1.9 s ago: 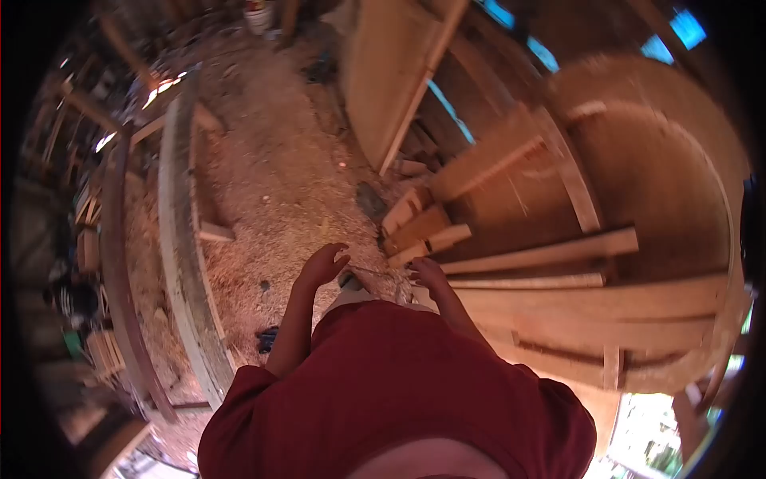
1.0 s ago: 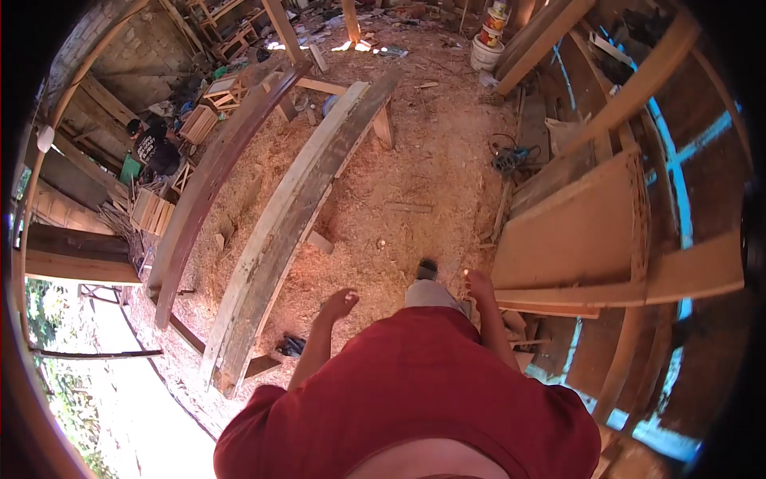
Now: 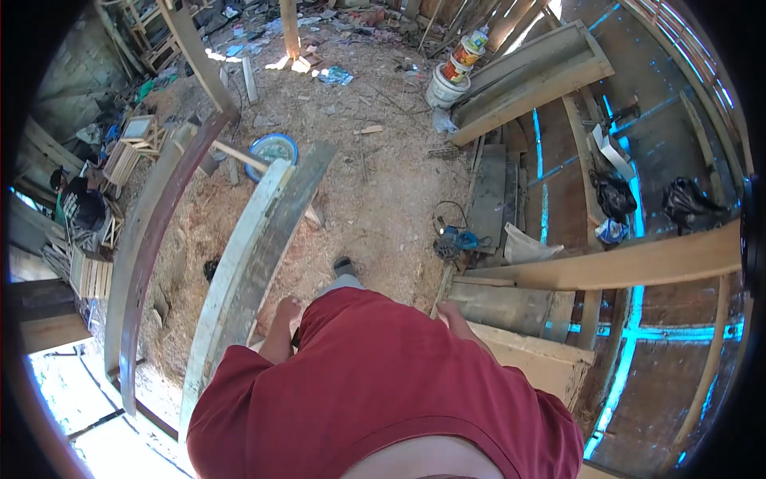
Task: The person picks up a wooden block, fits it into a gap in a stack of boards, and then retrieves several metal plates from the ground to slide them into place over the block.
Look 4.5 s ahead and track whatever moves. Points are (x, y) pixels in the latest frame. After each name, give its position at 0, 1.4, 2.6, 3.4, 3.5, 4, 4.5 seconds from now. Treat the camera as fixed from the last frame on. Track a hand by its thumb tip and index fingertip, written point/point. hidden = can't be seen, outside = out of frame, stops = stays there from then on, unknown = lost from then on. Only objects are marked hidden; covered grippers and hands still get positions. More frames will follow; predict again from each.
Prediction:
left hand: (301, 303)/(299, 303) (336, 145)/(336, 151) (341, 74)/(342, 79) (269, 52)/(271, 56) (258, 39)/(258, 43) (261, 73)/(258, 78) (259, 91)/(247, 95)
right hand: (435, 301)/(440, 299) (407, 78)/(406, 81) (307, 13)/(305, 14) (289, 16)/(288, 18) (278, 17)/(276, 18) (269, 47)/(269, 48) (263, 58)/(262, 60)

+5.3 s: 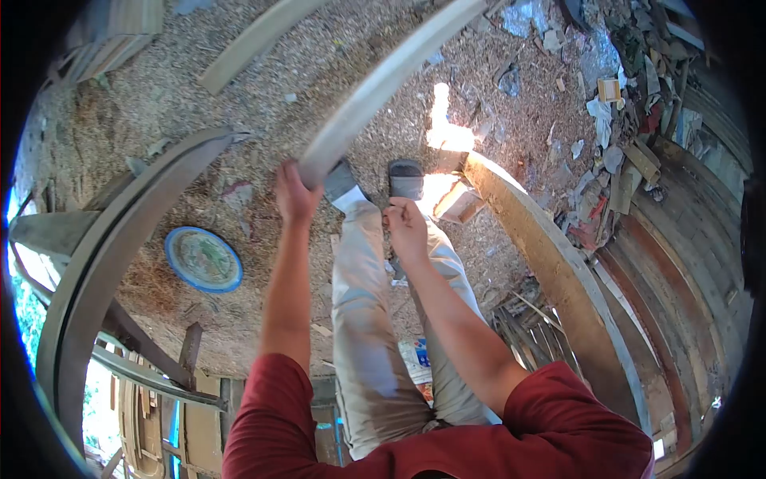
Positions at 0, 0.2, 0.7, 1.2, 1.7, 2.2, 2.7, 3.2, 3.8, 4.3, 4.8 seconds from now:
pale wooden beam: (385, 81) (401, 93) (407, 317) (325, 474) (341, 474) outside (273, 478) (227, 478) (180, 463) (148, 451) (113, 436)
left hand: (317, 182)/(296, 161) (347, 216)/(315, 189) outside outside outside outside outside outside outside (155, 468)/(153, 466) (124, 458)/(122, 456)
right hand: (390, 209)/(390, 201) (413, 214)/(417, 204) (432, 350)/(430, 316) outside outside outside outside outside outside (152, 471)/(147, 469) (123, 459)/(119, 459)

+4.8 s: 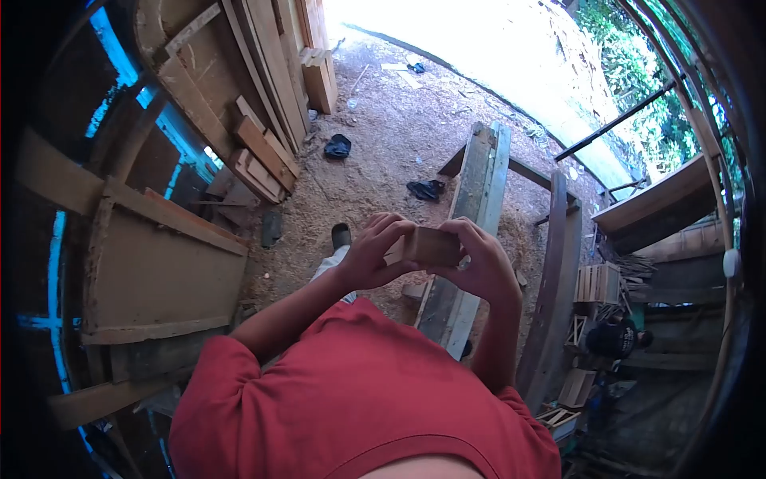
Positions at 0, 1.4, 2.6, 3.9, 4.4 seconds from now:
pale wooden beam: (429, 247) (416, 38) (322, 23) (297, 34) (295, 37)
left hand: (417, 267)/(412, 228) (345, 111)/(331, 111) (317, 45)/(314, 48) stops
right hand: (431, 269)/(442, 229) (425, 45)/(414, 35) (329, 24)/(319, 21) (297, 33)/(288, 32) (299, 37)/(291, 34)

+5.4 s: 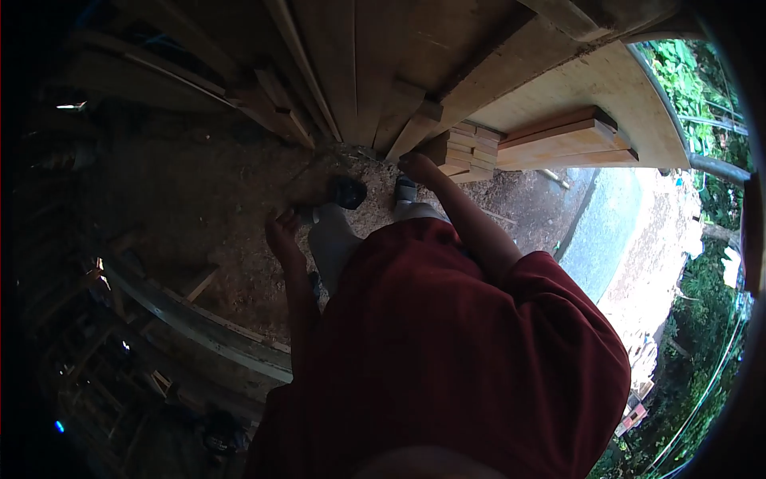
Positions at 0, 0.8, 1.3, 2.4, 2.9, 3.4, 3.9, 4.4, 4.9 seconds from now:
left hand: (272, 215)/(277, 206) (176, 292)/(171, 291) (162, 288)/(158, 290) (119, 246)/(126, 247) (84, 241)/(89, 242) (90, 235)/(94, 235) (81, 239)/(84, 238) (71, 263)/(75, 262) (85, 251)/(90, 251)
right hand: (399, 166)/(400, 159) (200, 193)/(203, 186) (134, 202)/(136, 201) (102, 162)/(105, 163) (75, 162)/(76, 161) (68, 172)/(70, 172) (60, 194)/(62, 193) (57, 215)/(58, 214) (65, 254)/(66, 253)

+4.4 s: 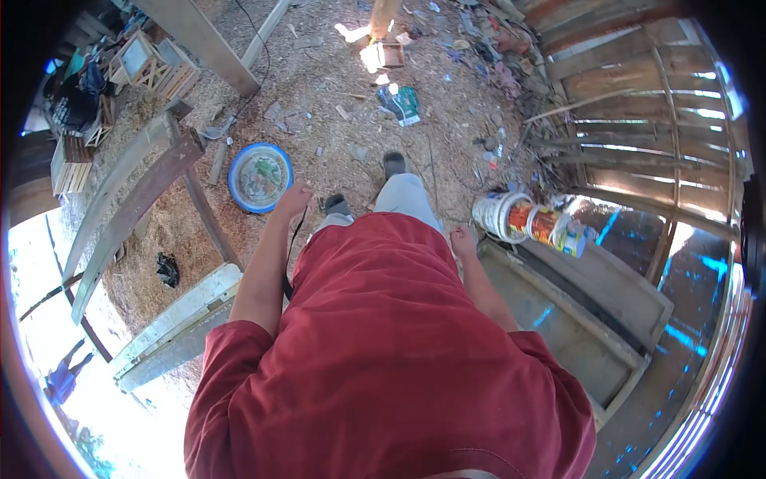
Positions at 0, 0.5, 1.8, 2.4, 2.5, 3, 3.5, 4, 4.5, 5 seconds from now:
yellowish wooden beam: (266, 32) (266, 32) (266, 32) (266, 32) (266, 32) (270, 28) (264, 20) outside outside outside
left hand: (310, 193)/(308, 191) (302, 230)/(293, 235) outside outside outside outside/(271, 2) outside (280, 0)/(278, 4) outside outside
right hand: (452, 230)/(452, 228) (424, 83)/(423, 83) outside outside outside (283, 2)/(273, 3) outside outside outside outside

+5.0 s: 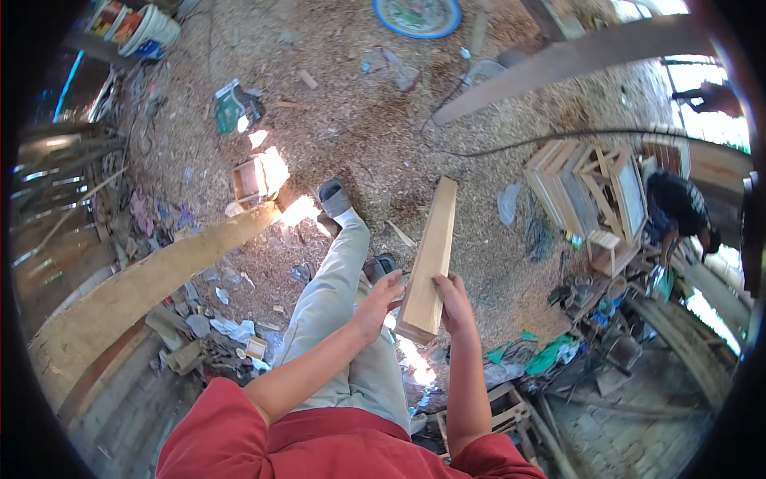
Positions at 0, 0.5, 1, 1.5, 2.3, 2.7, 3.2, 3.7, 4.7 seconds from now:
yellowish wooden beam: (432, 256) (403, 208) (309, 107) (268, 9) outside hidden hidden hidden hidden
left hand: (401, 286)/(400, 273) (372, 213)/(377, 203) (264, 102)/(269, 91) outside outside unknown
right hand: (435, 274)/(441, 272) (409, 217)/(407, 222) (314, 97)/(318, 111) outside outside unknown

